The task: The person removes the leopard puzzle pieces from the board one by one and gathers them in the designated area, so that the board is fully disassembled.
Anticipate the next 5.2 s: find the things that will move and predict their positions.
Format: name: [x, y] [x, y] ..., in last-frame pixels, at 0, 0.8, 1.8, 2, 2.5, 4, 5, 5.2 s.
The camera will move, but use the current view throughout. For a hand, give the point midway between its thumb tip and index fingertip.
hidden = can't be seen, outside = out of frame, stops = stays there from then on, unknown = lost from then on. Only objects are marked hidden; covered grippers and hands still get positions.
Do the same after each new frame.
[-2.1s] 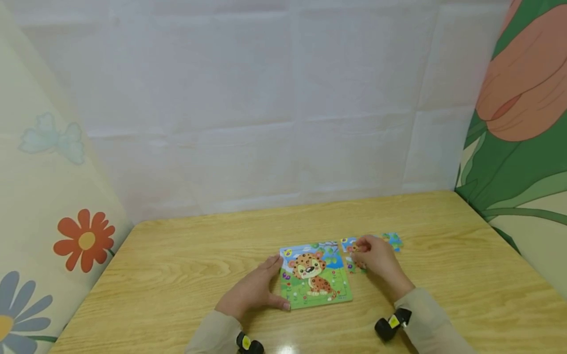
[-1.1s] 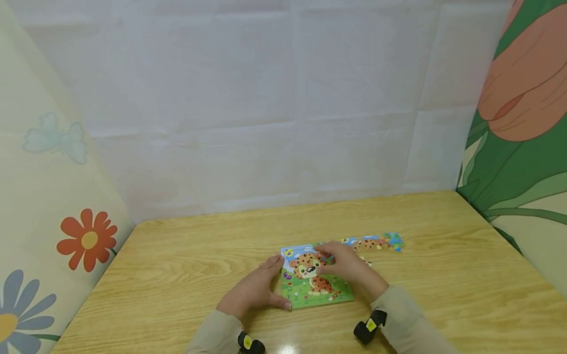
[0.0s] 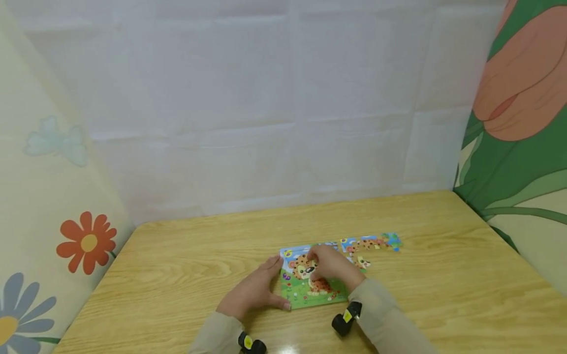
leopard face puzzle piece: [312, 272] [311, 272] [313, 269] [313, 269] [314, 266] [355, 260] [376, 263] [377, 263]
right hand: [290, 267] [290, 266] [290, 265] [290, 263] [292, 259] [334, 246] [356, 249] [358, 251]

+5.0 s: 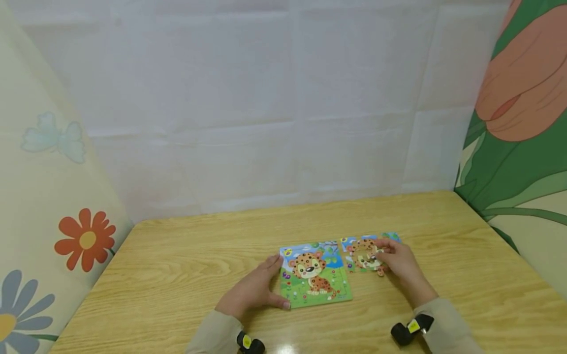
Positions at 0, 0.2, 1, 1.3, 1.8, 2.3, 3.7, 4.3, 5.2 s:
right hand: [356, 249] [358, 251] [360, 250] [357, 245] [331, 246] [310, 260] [304, 268] [303, 269] [304, 257]

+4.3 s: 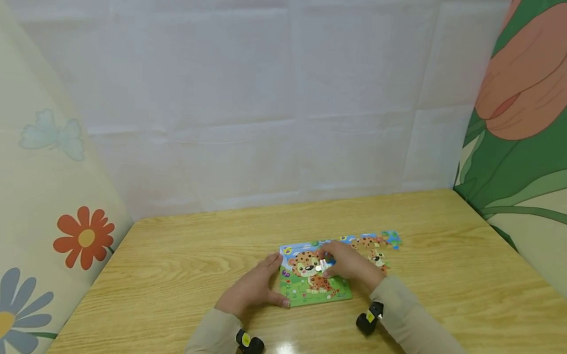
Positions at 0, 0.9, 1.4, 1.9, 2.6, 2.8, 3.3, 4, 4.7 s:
blue and green pond puzzle piece: [328, 264] [330, 259] [336, 257] [350, 253] [369, 250] [375, 249] [391, 248] [402, 253] [400, 254]
right hand: [303, 267] [303, 255] [311, 247] [325, 242] [344, 239] [349, 239] [365, 239] [376, 244] [378, 248]

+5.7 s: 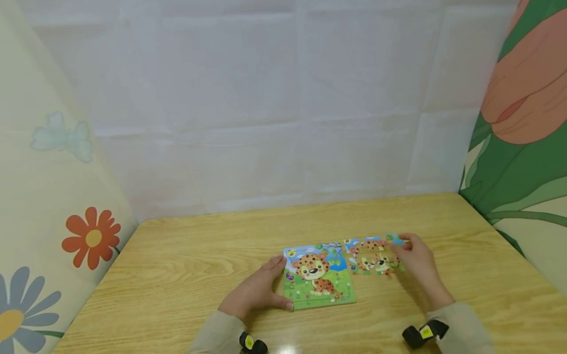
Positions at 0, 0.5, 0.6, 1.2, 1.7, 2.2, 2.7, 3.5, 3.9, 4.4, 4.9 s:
green grass corner puzzle piece: [302, 293] [302, 293] [302, 293] [302, 293] [302, 293] [302, 293] [299, 291] [298, 290] [299, 289] [303, 286] [316, 281]
right hand: [374, 238] [348, 238] [342, 239] [306, 255] [285, 273] [279, 284] [281, 288] [281, 286] [281, 285] [283, 275] [298, 268]

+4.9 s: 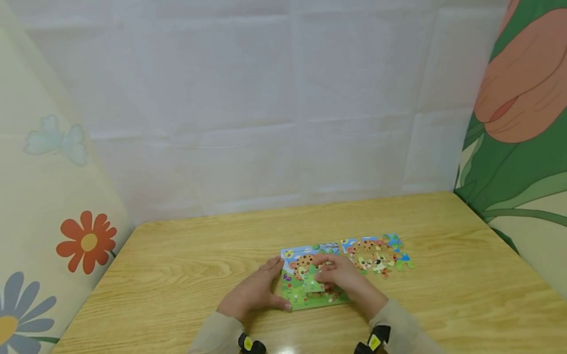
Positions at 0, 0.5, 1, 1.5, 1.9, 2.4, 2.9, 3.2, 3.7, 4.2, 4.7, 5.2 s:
green grass corner puzzle piece: [314, 281] [334, 276] [351, 278] [363, 282] stops
right hand: [295, 269] [314, 265] [330, 265] [341, 270] [343, 274] [344, 276] [343, 265] [334, 256] [312, 267] [298, 284] [299, 289] [301, 289]

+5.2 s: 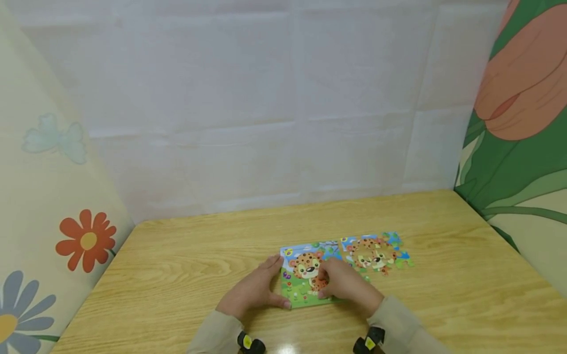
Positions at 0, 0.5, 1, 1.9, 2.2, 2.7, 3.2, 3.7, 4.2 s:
leopard paws puzzle piece: [317, 287] [316, 286] [318, 283] [334, 273] [343, 269] [356, 268] [370, 271] [381, 275] [389, 281]
right hand: [300, 287] [301, 287] [303, 284] [316, 261] [325, 258] [337, 256] [350, 258] [363, 264] [369, 271]

